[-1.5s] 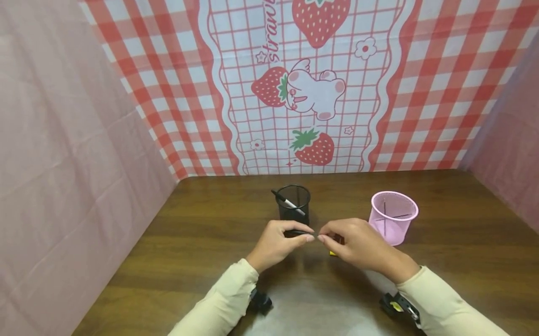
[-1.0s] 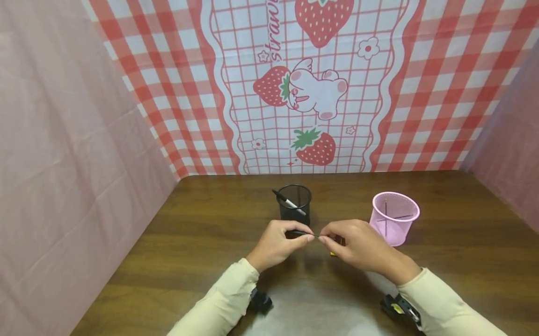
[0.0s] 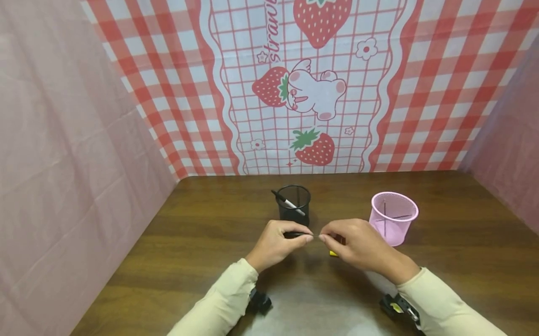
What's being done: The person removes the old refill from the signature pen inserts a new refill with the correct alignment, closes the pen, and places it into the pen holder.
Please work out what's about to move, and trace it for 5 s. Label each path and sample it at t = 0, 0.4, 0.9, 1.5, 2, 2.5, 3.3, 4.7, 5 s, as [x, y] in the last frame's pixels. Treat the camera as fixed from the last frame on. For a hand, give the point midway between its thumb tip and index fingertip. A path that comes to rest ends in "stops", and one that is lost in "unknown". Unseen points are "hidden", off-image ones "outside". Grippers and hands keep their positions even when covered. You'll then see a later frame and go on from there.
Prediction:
black pen grip section: [296, 234] [295, 234] [294, 233] [292, 233] [291, 231] [289, 230] stops
thin pen refill: [315, 235] [314, 235] [314, 233] [316, 233] [318, 230] [318, 229] [320, 227] stops
left hand: [316, 236] [315, 235] [314, 234] [313, 233] [311, 232] [309, 231] [307, 228] [305, 226] [302, 227]
right hand: [325, 239] [326, 238] [329, 236] [332, 234] [335, 232] [336, 232] [340, 231] stops

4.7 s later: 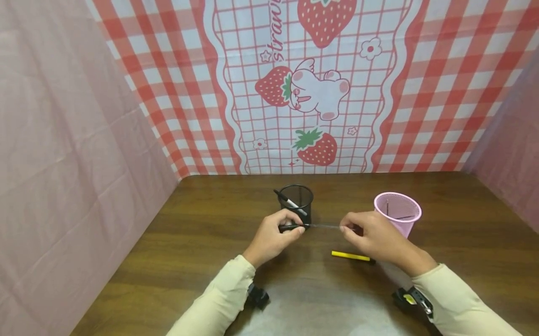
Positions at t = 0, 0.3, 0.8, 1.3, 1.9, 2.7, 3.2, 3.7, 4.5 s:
thin pen refill: [326, 226] [326, 226] [327, 230] [327, 233] [326, 238] [329, 247] stops
right hand: [346, 230] [345, 232] [344, 233] [342, 235] [341, 239] [343, 246] stops

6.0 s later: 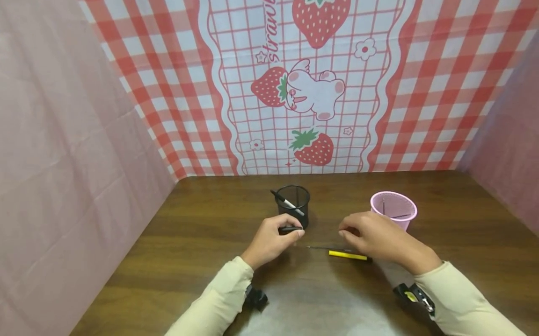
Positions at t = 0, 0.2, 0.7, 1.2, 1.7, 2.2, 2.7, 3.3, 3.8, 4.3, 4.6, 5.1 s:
thin pen refill: [384, 209] [384, 209] [384, 209] [384, 209] [384, 209] [384, 209] [384, 209] [384, 209] [384, 209] [384, 209] [379, 223] [384, 222]
right hand: [344, 234] [344, 233] [349, 227] [356, 221] [365, 215] [375, 205] [393, 202] [384, 207] [380, 209] [382, 211] [381, 211] [380, 204]

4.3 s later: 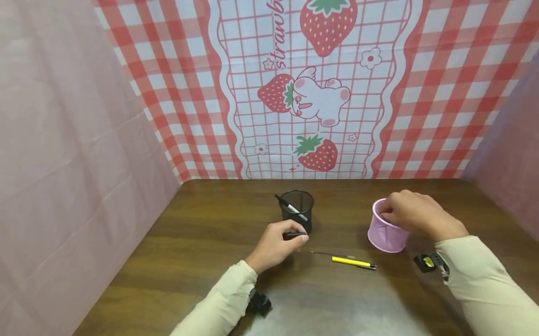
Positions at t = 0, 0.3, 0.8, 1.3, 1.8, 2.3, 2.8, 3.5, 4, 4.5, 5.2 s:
thin pen refill: [387, 231] [387, 229] [392, 228] [394, 220] [393, 212] [404, 204] [400, 194] [394, 192] [395, 200] [389, 203] [382, 210]
right hand: [385, 217] [385, 217] [383, 211] [387, 204] [391, 200] [394, 194] [393, 187] [387, 190] [384, 199] [378, 202] [370, 210]

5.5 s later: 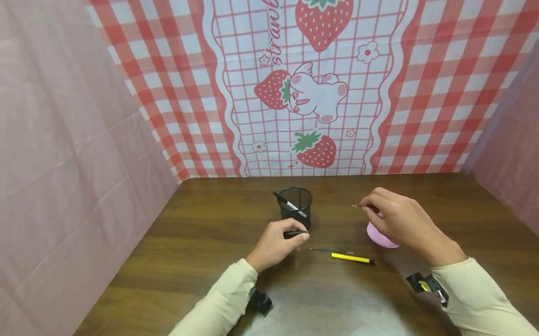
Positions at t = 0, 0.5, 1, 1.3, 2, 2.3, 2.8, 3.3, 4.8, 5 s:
thin pen refill: [369, 208] [360, 216] [352, 222] [349, 225] [340, 231] [335, 234] [330, 237] [320, 238] [321, 234] [321, 233]
right hand: [366, 209] [356, 215] [348, 223] [345, 226] [339, 231] [333, 234] [330, 236] [326, 239] [330, 236] [333, 236]

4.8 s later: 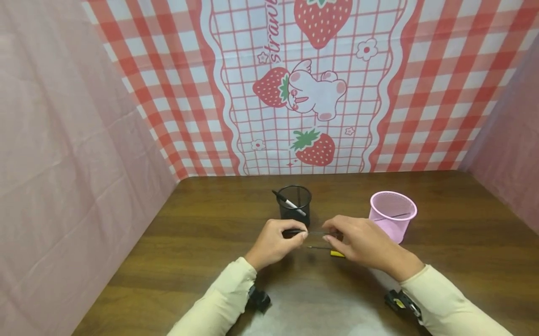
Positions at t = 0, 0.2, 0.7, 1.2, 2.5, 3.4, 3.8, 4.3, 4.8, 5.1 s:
thin pen refill: [320, 232] [320, 232] [318, 229] [317, 230] [314, 235] [311, 235] [309, 234] stops
right hand: [329, 235] [332, 234] [339, 232] [337, 231] [329, 236] [326, 238] [328, 236] [332, 234] [339, 241] [342, 241]

